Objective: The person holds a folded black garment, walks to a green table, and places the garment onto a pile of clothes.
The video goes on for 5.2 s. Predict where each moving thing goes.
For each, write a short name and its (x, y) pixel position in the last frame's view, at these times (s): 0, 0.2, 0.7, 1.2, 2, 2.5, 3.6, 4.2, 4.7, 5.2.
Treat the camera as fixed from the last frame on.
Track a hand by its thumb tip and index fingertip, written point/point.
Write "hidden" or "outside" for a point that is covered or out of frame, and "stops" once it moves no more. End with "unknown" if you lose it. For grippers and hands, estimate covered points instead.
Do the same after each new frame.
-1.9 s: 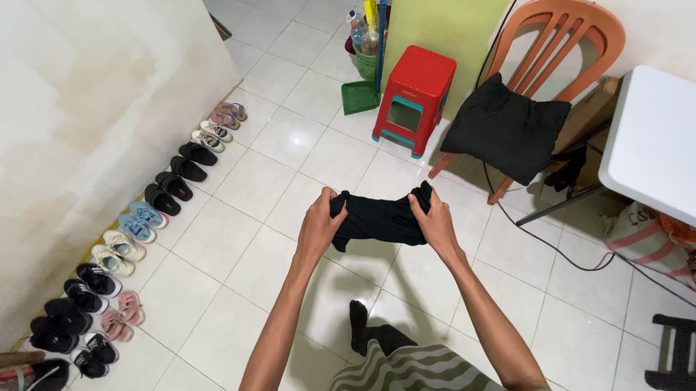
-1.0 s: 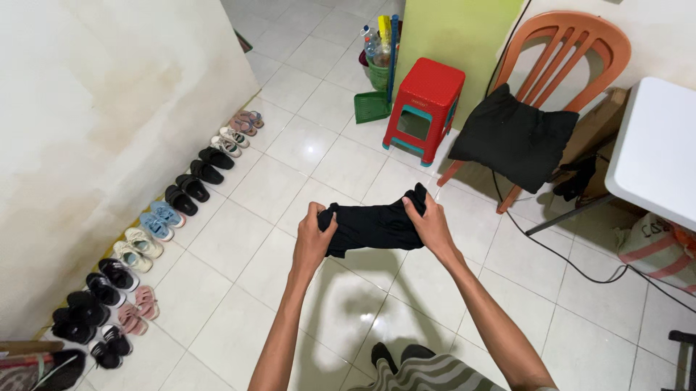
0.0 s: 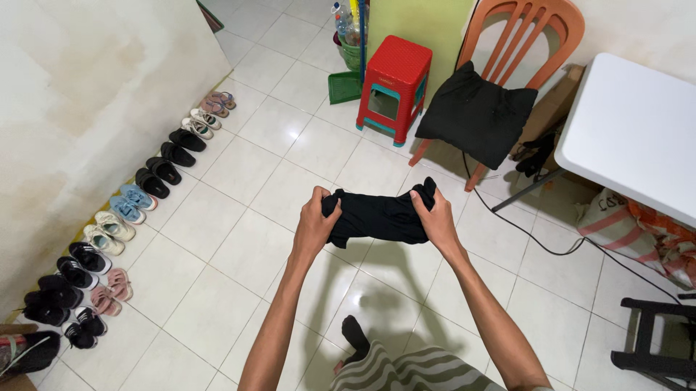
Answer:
folded black garment: (378, 217) (390, 226) (428, 255) (505, 309) (648, 317) outside outside outside outside hidden
left hand: (339, 200)/(329, 203) (350, 208)/(339, 209) (379, 234)/(367, 235) (441, 276)/(430, 278) (568, 258)/(551, 252) (654, 294)/(635, 281) outside outside outside outside
right hand: (412, 192)/(418, 191) (423, 199)/(428, 200) (455, 226)/(457, 231) (522, 267)/(521, 269) (675, 312)/(657, 320) outside outside outside outside outside

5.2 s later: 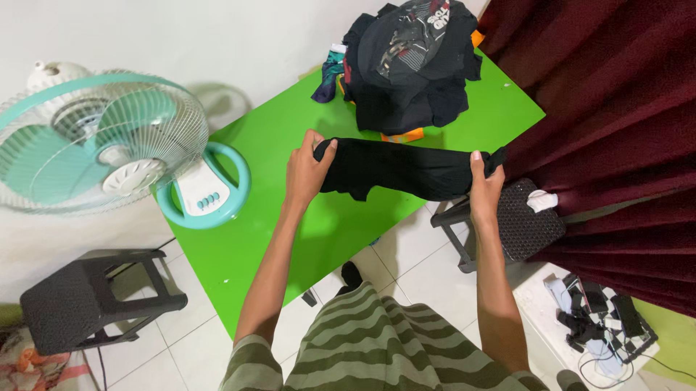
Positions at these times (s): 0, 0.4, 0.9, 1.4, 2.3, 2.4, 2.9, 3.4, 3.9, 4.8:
folded black garment: (401, 168) (406, 146) (421, 92) (463, 10) (416, 22) (413, 22) (411, 28) (407, 45) (408, 52) hidden
left hand: (335, 143)/(321, 148) (339, 123)/(324, 128) (349, 79)/(335, 88) (394, 1)/(377, 13) (394, 31)/(378, 21) (394, 36)/(378, 23) (395, 54)/(379, 36) (374, 71)/(351, 49) (317, 193)/(307, 187) outside
right hand: (477, 155)/(478, 146) (478, 134)/(479, 129) (487, 77)/(492, 70) (516, 5)/(515, 18) (419, 28)/(424, 5) (418, 33)/(421, 8) (417, 46)/(419, 22) (421, 38)/(422, 15) (348, 111)/(338, 97) (281, 327)/(289, 319)

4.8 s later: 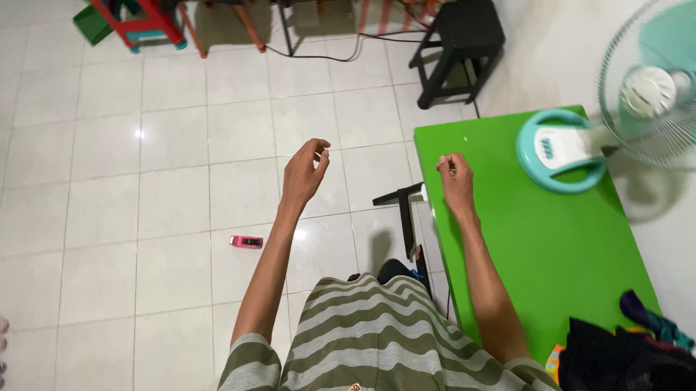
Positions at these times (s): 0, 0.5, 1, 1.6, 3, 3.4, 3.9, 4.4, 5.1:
left hand: (327, 152)/(326, 146) (279, 123)/(279, 119) (235, 61)/(237, 66) (174, 60)/(183, 70) (28, 32)/(38, 47) outside outside outside outside
right hand: (443, 157)/(442, 167) (392, 107)/(393, 108) (354, 42)/(352, 49) (289, 5)/(295, 17) outside outside outside outside outside

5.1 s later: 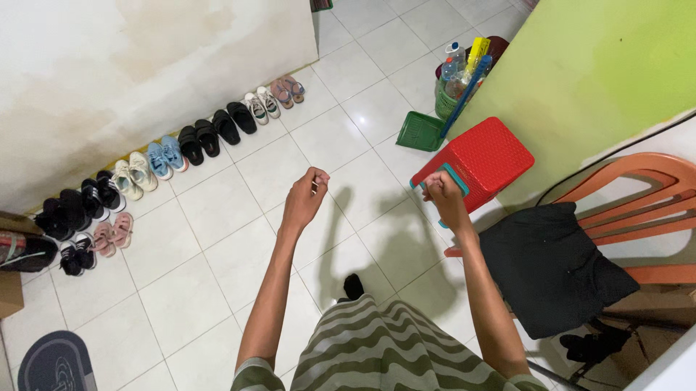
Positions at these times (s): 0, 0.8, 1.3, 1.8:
left hand: (325, 182)/(326, 180) (309, 121)/(309, 120) (335, 47)/(335, 45) (338, 34)/(338, 33)
right hand: (431, 181)/(426, 183) (420, 120)/(418, 121) (434, 61)/(431, 63) (434, 43)/(432, 46)

